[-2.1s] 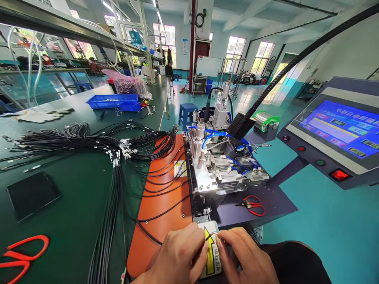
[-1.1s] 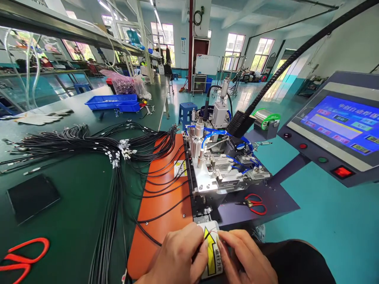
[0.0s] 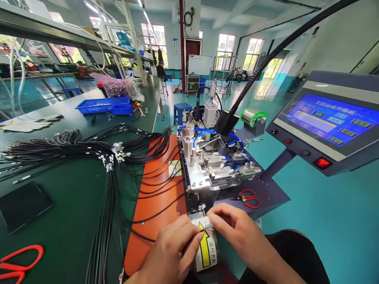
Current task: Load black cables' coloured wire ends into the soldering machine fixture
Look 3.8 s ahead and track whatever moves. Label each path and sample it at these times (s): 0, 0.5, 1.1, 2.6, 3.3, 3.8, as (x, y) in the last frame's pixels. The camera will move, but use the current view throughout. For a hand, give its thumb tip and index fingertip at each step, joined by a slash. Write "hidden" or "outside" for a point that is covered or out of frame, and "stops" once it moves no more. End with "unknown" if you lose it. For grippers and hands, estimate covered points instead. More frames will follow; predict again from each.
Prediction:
right hand: (212, 218)/(211, 225) (214, 234)/(208, 226) (215, 236)/(209, 223) (211, 221)/(212, 234) (209, 224)/(210, 235) (212, 224)/(211, 232)

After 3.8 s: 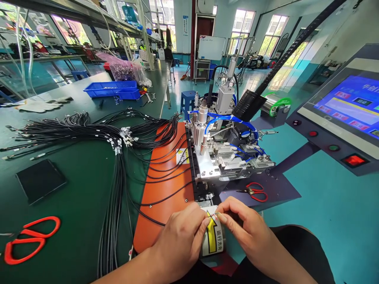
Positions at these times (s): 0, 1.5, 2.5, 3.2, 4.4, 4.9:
black cable with coloured wire ends: (150, 219) (151, 212) stops
left hand: (205, 221)/(204, 231) (191, 212)/(209, 201) (192, 207)/(207, 198) (194, 208)/(206, 198) (194, 207)/(205, 197) (196, 206)/(205, 198)
right hand: (221, 213)/(219, 222) (218, 194)/(217, 204) (216, 191)/(215, 200) stops

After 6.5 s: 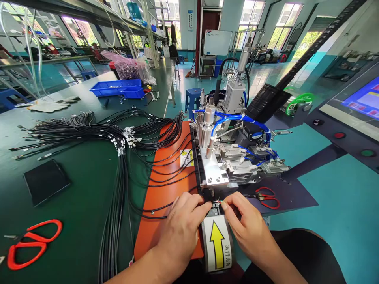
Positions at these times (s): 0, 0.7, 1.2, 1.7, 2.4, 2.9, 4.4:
black cable with coloured wire ends: hidden hidden hidden hidden hidden (153, 214) (155, 224)
left hand: (203, 213)/(213, 206) (204, 212)/(214, 205) (201, 213)/(213, 205) (195, 213)/(206, 206) (109, 167)/(111, 168) (215, 276)/(218, 251) (215, 219)/(213, 229)
right hand: (225, 202)/(226, 214) (226, 200)/(220, 200) (225, 197)/(224, 206) (223, 196)/(223, 207) unknown

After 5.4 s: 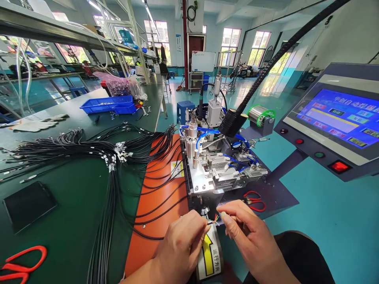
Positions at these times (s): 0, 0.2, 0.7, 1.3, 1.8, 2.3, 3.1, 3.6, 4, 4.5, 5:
left hand: (205, 230)/(205, 238) (205, 230)/(205, 240) (206, 230)/(203, 240) (203, 230)/(204, 238) (206, 232)/(214, 231) (208, 234)/(214, 234) (206, 232)/(210, 233) (204, 232)/(210, 235) (206, 236)/(215, 234) (208, 242)/(216, 227) (212, 239)/(209, 248)
right hand: (224, 216)/(217, 210) (225, 214)/(220, 213) (216, 228)/(214, 225) (219, 221)/(216, 230) (225, 226)/(220, 232) (228, 225)/(221, 221) (219, 231)/(213, 232) (218, 222)/(216, 232) (222, 224)/(221, 237) (224, 227)/(225, 241) (222, 231)/(217, 233)

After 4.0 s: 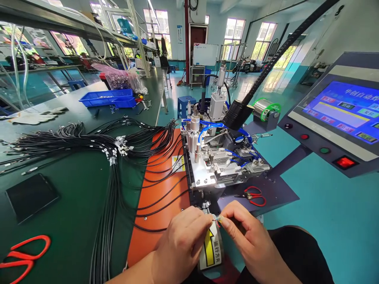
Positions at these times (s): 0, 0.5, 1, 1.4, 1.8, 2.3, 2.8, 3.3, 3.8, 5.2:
left hand: (207, 229)/(216, 227) (209, 235)/(217, 220) (213, 232)/(210, 240) (210, 225)/(213, 226) (208, 224)/(213, 224) (208, 222)/(213, 225) (206, 222)/(212, 225) (198, 221)/(212, 209) (198, 215)/(209, 206) (196, 213)/(206, 206)
right hand: (223, 217)/(222, 230) (225, 220)/(226, 233) (223, 224)/(218, 226) (232, 207)/(226, 205) (222, 208)/(216, 208) (218, 210)/(215, 216) (218, 209)/(217, 216) (219, 204)/(218, 216) (216, 200)/(213, 208) (215, 200)/(212, 208)

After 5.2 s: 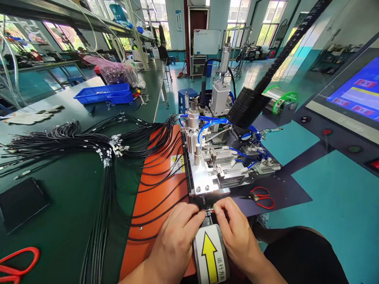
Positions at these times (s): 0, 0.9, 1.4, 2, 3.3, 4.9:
black cable with coloured wire ends: (142, 239) (146, 237) (147, 236) (149, 237) (143, 239) (144, 222)
left hand: (196, 224)/(208, 215) (199, 222)/(209, 217) (201, 223)/(209, 218) (203, 224)/(210, 219) (191, 222)/(199, 219) (101, 224)/(96, 222)

